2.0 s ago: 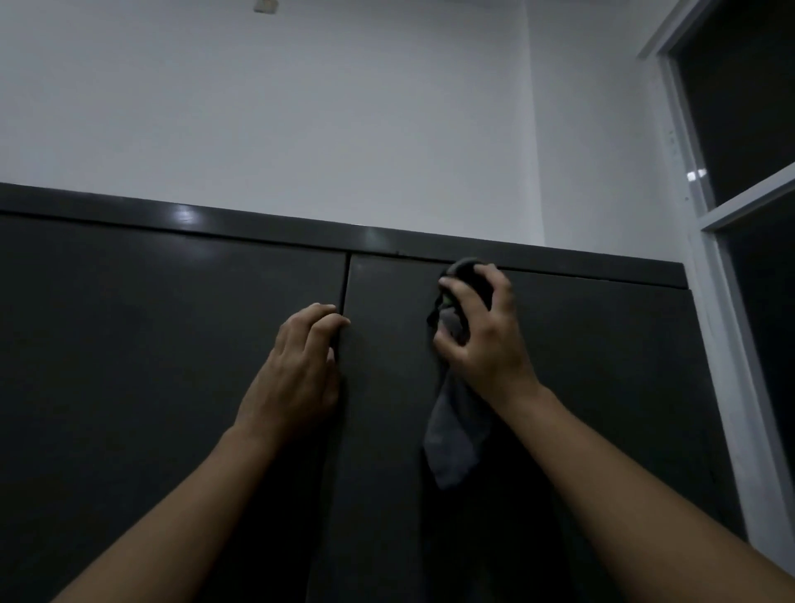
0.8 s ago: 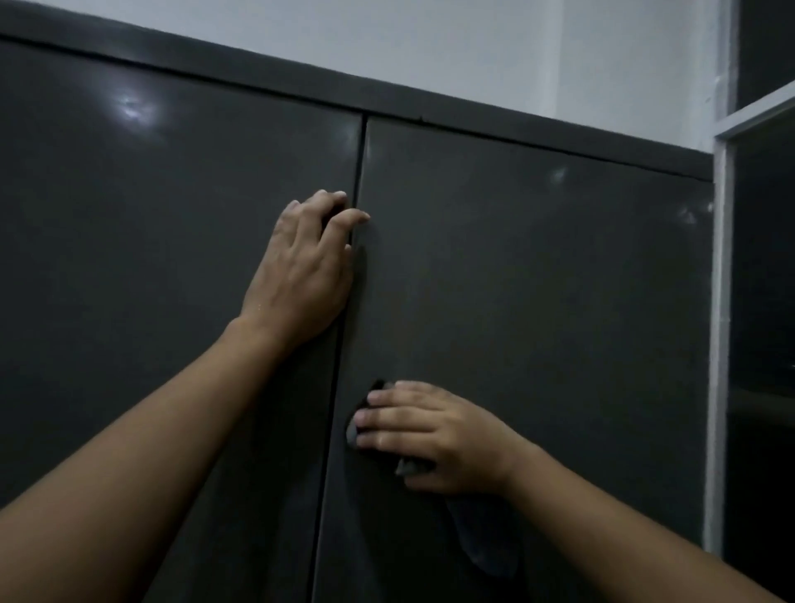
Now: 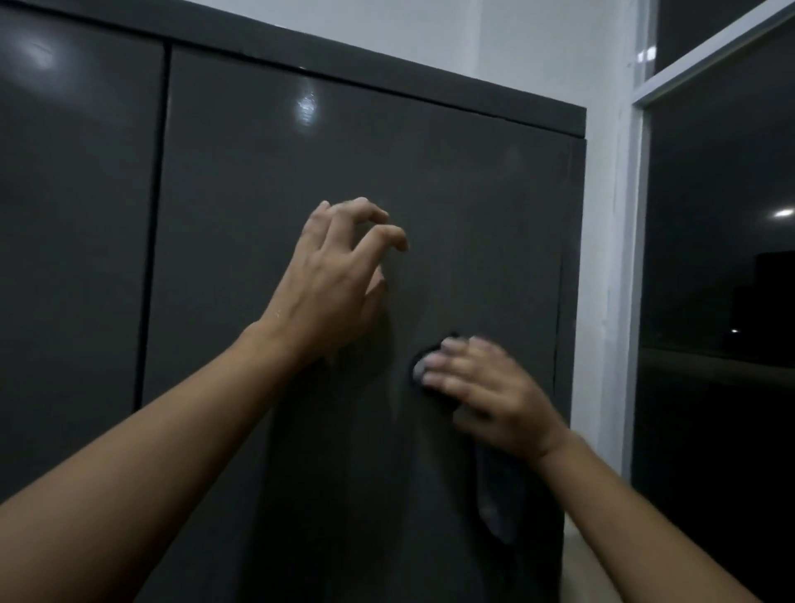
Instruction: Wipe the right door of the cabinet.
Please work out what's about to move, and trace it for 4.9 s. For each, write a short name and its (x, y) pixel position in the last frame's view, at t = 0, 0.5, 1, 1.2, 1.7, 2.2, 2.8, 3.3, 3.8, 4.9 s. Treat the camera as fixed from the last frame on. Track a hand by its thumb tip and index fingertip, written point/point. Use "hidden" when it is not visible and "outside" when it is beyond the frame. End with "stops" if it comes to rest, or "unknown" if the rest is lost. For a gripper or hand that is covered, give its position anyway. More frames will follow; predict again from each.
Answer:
grey cleaning cloth with green underside: (482, 441) (497, 464) (490, 431) (495, 531) (455, 595) (362, 582) outside outside outside outside
left hand: (373, 267)/(391, 239) (383, 280)/(388, 248) (378, 279)/(383, 256) (373, 325)/(376, 300) (362, 422)/(375, 401) (195, 454)/(216, 432) (194, 499)/(211, 486) (186, 557)/(192, 550) (281, 567)/(295, 540) (452, 533)/(452, 502)
right hand: (447, 388)/(428, 363) (447, 424)/(420, 403) (446, 389)/(419, 357) (449, 506)/(418, 481) (426, 545)/(402, 508) (357, 518)/(348, 472) outside/(232, 586) outside outside (562, 584)/(534, 555)

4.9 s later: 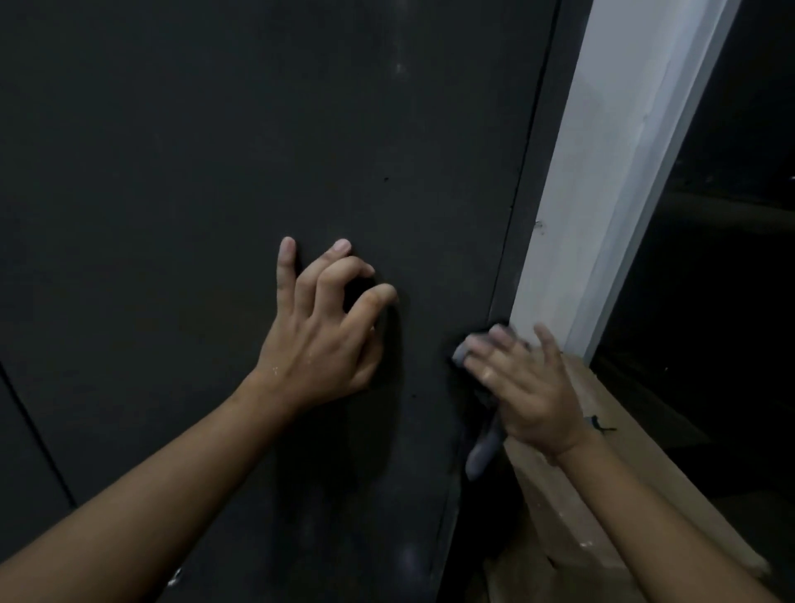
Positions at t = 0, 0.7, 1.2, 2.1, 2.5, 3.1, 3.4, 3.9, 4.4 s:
grey cleaning cloth with green underside: (484, 398) (507, 322) (503, 281) (567, 198) outside outside outside outside outside
left hand: (369, 313)/(378, 284) (373, 311)/(383, 274) (387, 136)/(395, 83) (395, 101)/(412, 45) outside (284, 1)/outside outside outside outside
right hand: (497, 369)/(468, 341) (516, 309)/(483, 296) (508, 290)/(470, 282) (547, 152)/(481, 160) outside outside outside outside outside

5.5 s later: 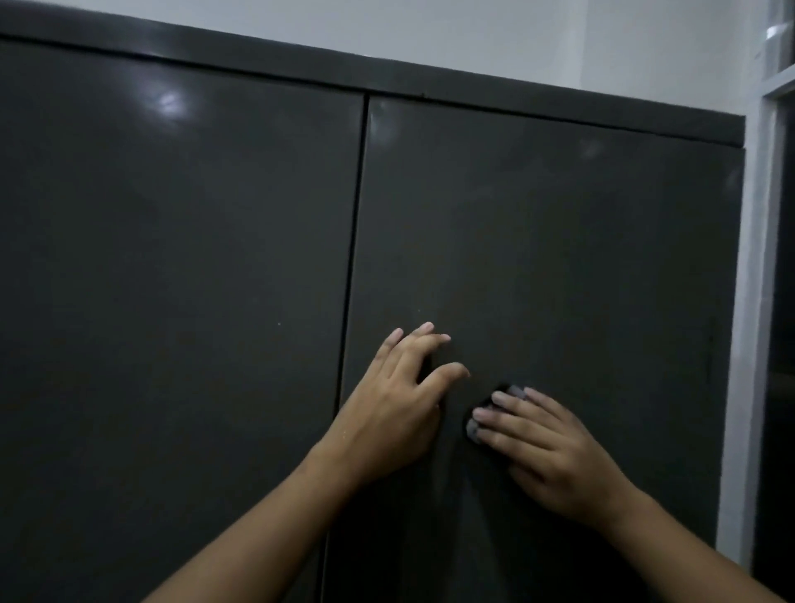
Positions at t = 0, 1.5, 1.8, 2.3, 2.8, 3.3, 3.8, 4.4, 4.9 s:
grey cleaning cloth with green underside: (503, 423) (264, 359) (281, 413) (196, 434) (358, 349) (545, 424) (636, 428) (680, 289) (686, 467)
left hand: (429, 394)/(453, 369) (253, 340)/(256, 286) (296, 384)/(290, 344) (204, 393)/(166, 365) (374, 318)/(336, 271) (558, 407)/(577, 373) (660, 402)/(670, 363) (738, 251)/(736, 214) (705, 449)/(710, 416)
right hand: (505, 443)/(477, 417) (407, 346)/(374, 350) (375, 381)/(336, 340) (330, 404)/(311, 356) (465, 364)/(450, 319) (656, 357)/(647, 306) (722, 352)/(739, 297) (731, 353)/(723, 318) (741, 353)/(716, 344)

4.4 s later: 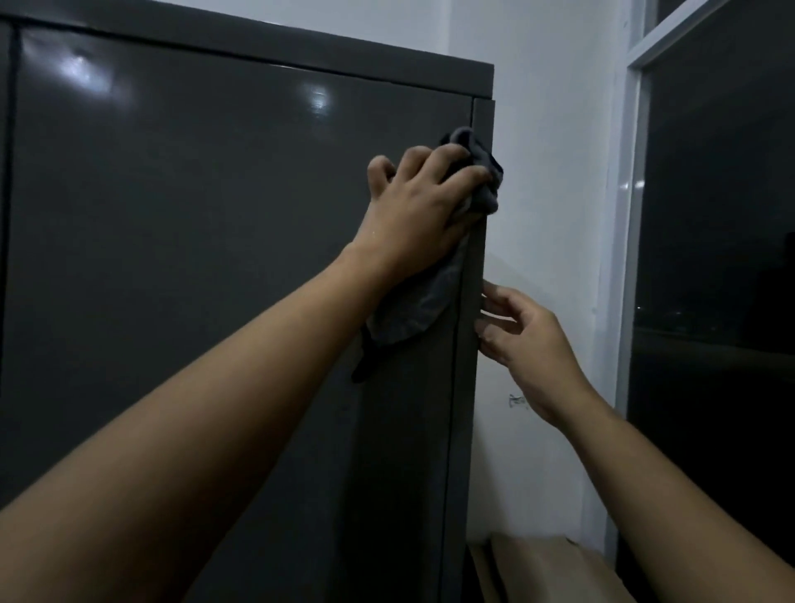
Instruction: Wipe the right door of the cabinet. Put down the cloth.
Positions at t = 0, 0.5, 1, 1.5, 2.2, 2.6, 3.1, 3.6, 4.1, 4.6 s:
grey cleaning cloth with green underside: (432, 255) (425, 445) (439, 223) (435, 249) (365, 450) (370, 541) (406, 590) outside outside outside
left hand: (475, 211)/(479, 171) (445, 425)/(462, 390) (485, 175)/(489, 138) (473, 210)/(473, 171) (374, 382)/(374, 322) (340, 433)/(374, 496) (352, 536)/(365, 445) (404, 567)/(400, 602) (427, 552)/(420, 581) (427, 536)/(411, 558)
right hand: (481, 322)/(474, 285) (492, 322)/(476, 313) (476, 321)/(477, 300) (469, 341)/(474, 306) (364, 404)/(403, 321) (368, 487)/(406, 404) (508, 506)/(477, 497) (552, 590)/(564, 531) outside/(570, 570) outside/(607, 600)

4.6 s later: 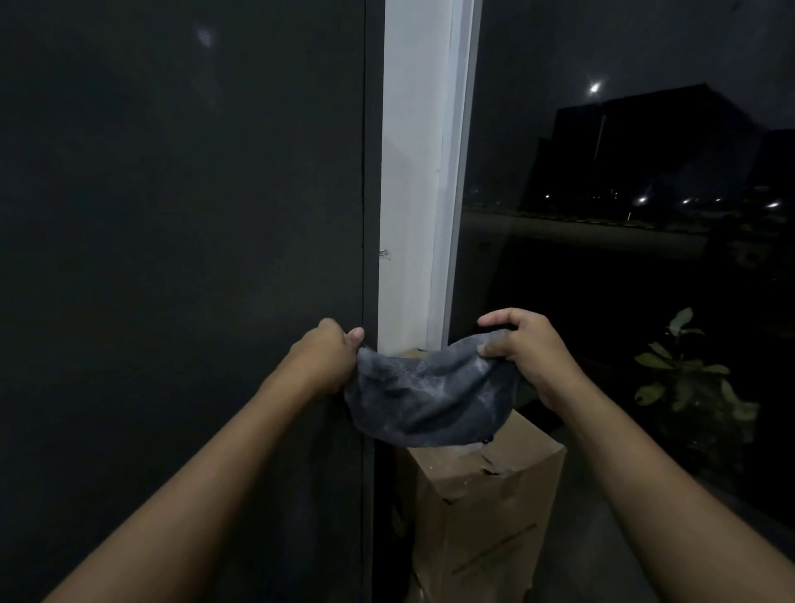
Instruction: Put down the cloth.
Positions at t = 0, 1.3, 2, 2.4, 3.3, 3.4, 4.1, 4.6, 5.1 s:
grey cleaning cloth with green underside: (432, 395) (454, 406) (452, 412) (454, 389) (483, 385) (481, 383) (470, 392) (465, 430) (464, 432)
left hand: (361, 325)/(347, 346) (422, 393)/(403, 353) (460, 348)/(461, 371) (447, 361)/(453, 352) (472, 405)/(464, 382) (464, 395)/(460, 385) (460, 385)/(458, 386) (453, 424)/(449, 422) (451, 422)/(445, 425)
right hand: (479, 350)/(476, 324) (500, 348)/(504, 370) (457, 343)/(461, 356) (468, 363)/(471, 335) (491, 409)/(485, 364) (485, 399)/(483, 372) (488, 403)/(482, 383) (486, 433)/(465, 424) (469, 431)/(463, 422)

